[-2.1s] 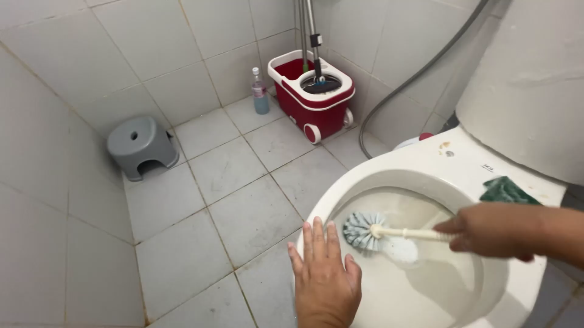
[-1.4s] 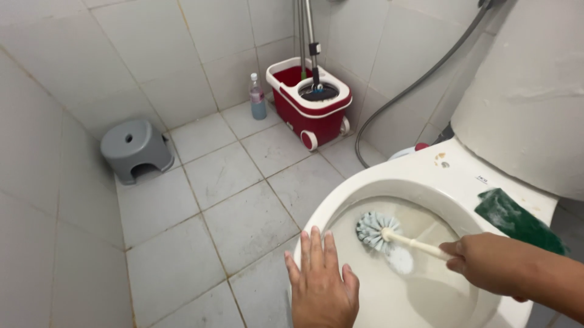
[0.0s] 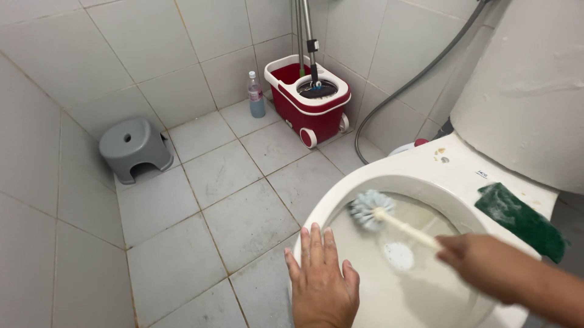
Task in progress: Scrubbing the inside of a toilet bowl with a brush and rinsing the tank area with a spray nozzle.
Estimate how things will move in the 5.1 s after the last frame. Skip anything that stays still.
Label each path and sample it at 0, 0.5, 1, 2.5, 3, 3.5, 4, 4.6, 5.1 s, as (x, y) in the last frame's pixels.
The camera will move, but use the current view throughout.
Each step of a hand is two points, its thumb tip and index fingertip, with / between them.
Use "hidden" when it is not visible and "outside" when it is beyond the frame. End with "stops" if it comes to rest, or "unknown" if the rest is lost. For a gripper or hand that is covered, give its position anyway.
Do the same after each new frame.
white toilet brush: (394, 221) (389, 226) (373, 238) (382, 239) (373, 256) (398, 272) (377, 272) (383, 291) (408, 273)
left hand: (344, 262)/(323, 228) (343, 261)/(322, 226) (342, 259)/(322, 225) (348, 259)/(335, 225) (353, 256)/(332, 221) (357, 264)/(339, 228) (354, 262)/(336, 226) stops
right hand: (440, 258)/(442, 254) (444, 260)/(446, 253) (428, 272)/(424, 265) (441, 269)/(430, 253) (429, 293)/(422, 280) (453, 305)/(452, 295) (441, 316)/(437, 300) outside/(430, 318) (453, 322)/(455, 315)

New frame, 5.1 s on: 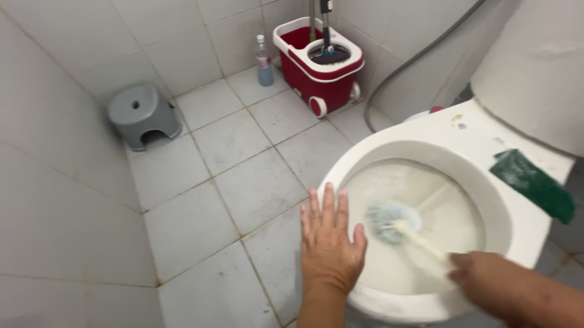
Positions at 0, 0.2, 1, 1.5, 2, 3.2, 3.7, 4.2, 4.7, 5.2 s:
white toilet brush: (412, 236) (412, 232) (388, 257) (415, 234) (398, 188) (435, 188) (437, 196) (447, 237) (446, 225) (413, 246)
right hand: (454, 279)/(456, 274) (447, 272)/(449, 267) (447, 282)/(449, 273) (458, 280)/(459, 271) (444, 223)/(446, 216) (495, 204)/(487, 197) (504, 218)/(489, 204) (503, 257)/(520, 264) (482, 266)/(483, 261) (478, 281)/(475, 267)

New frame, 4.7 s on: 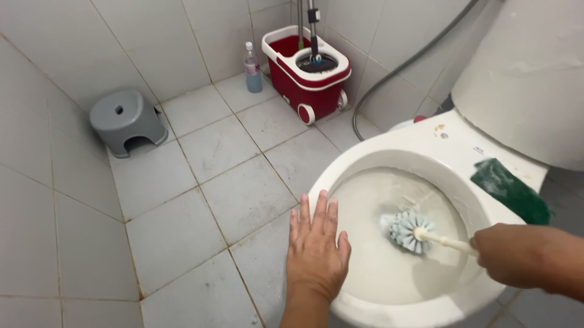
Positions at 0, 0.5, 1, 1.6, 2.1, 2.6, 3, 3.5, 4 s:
white toilet brush: (433, 238) (402, 260) (391, 261) (425, 260) (403, 291) (382, 293) (394, 291) (385, 287) (404, 287)
left hand: (344, 233)/(331, 200) (343, 235)/(329, 201) (344, 233)/(331, 199) (348, 230)/(351, 189) (322, 244)/(328, 190) (323, 234)/(332, 180) (329, 232)/(337, 181) (329, 234)/(340, 181) (325, 240)/(337, 186)
right hand: (469, 280)/(470, 275) (466, 295)/(464, 281) (450, 309)/(447, 292) (458, 288)/(446, 276) (443, 308)/(432, 296) (440, 327)/(437, 326) (460, 318)/(454, 312) (434, 299)/(424, 296) (461, 292)/(487, 304)

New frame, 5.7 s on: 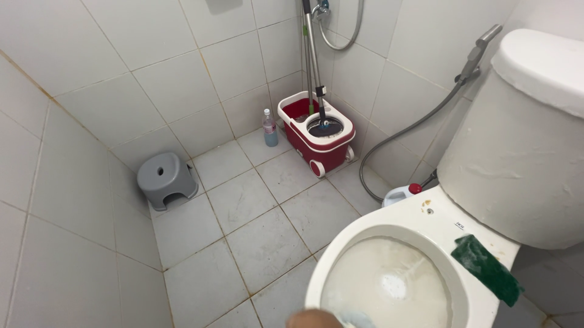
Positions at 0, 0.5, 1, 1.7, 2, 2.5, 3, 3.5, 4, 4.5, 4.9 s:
white toilet brush: hidden hidden (431, 313) (404, 262) (436, 298) (345, 298) (423, 265) (425, 325) (345, 318) (416, 259) outside

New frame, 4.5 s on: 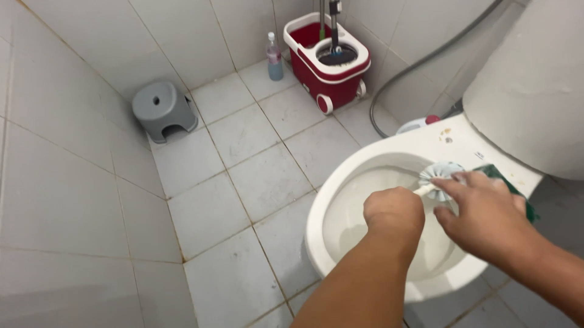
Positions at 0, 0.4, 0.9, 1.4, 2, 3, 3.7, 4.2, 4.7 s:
white toilet brush: (427, 188) (402, 250) (417, 239) (404, 253) (400, 287) (390, 235) (208, 241) (199, 276) (191, 284)
left hand: (398, 215)/(400, 215) (388, 303)/(388, 287) (387, 266)/(384, 264) (366, 287)/(363, 289) (364, 289)/(362, 291) (357, 282)/(349, 285) (282, 253)/(288, 262) (239, 283)/(236, 291) (226, 273)/(217, 268)
right hand: (439, 211)/(434, 181) (438, 211)/(437, 181) (440, 237)/(436, 207) (442, 250)/(432, 220) (434, 253)/(425, 223) (431, 266)/(422, 234) (327, 234)/(316, 201) (306, 231)/(298, 206) (289, 228)/(282, 204)

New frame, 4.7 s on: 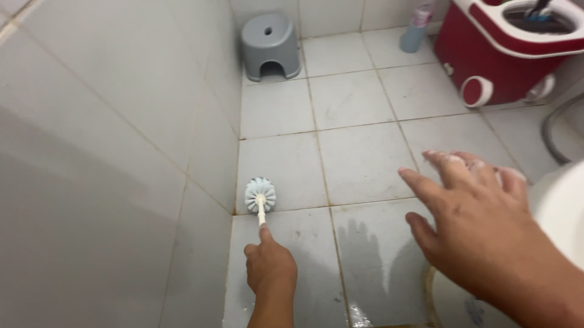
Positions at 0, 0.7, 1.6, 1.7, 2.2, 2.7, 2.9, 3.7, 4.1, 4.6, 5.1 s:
left hand: (271, 247)/(260, 236) (278, 217)/(285, 169) unknown
right hand: (414, 216)/(411, 173) (448, 216)/(443, 161) unknown

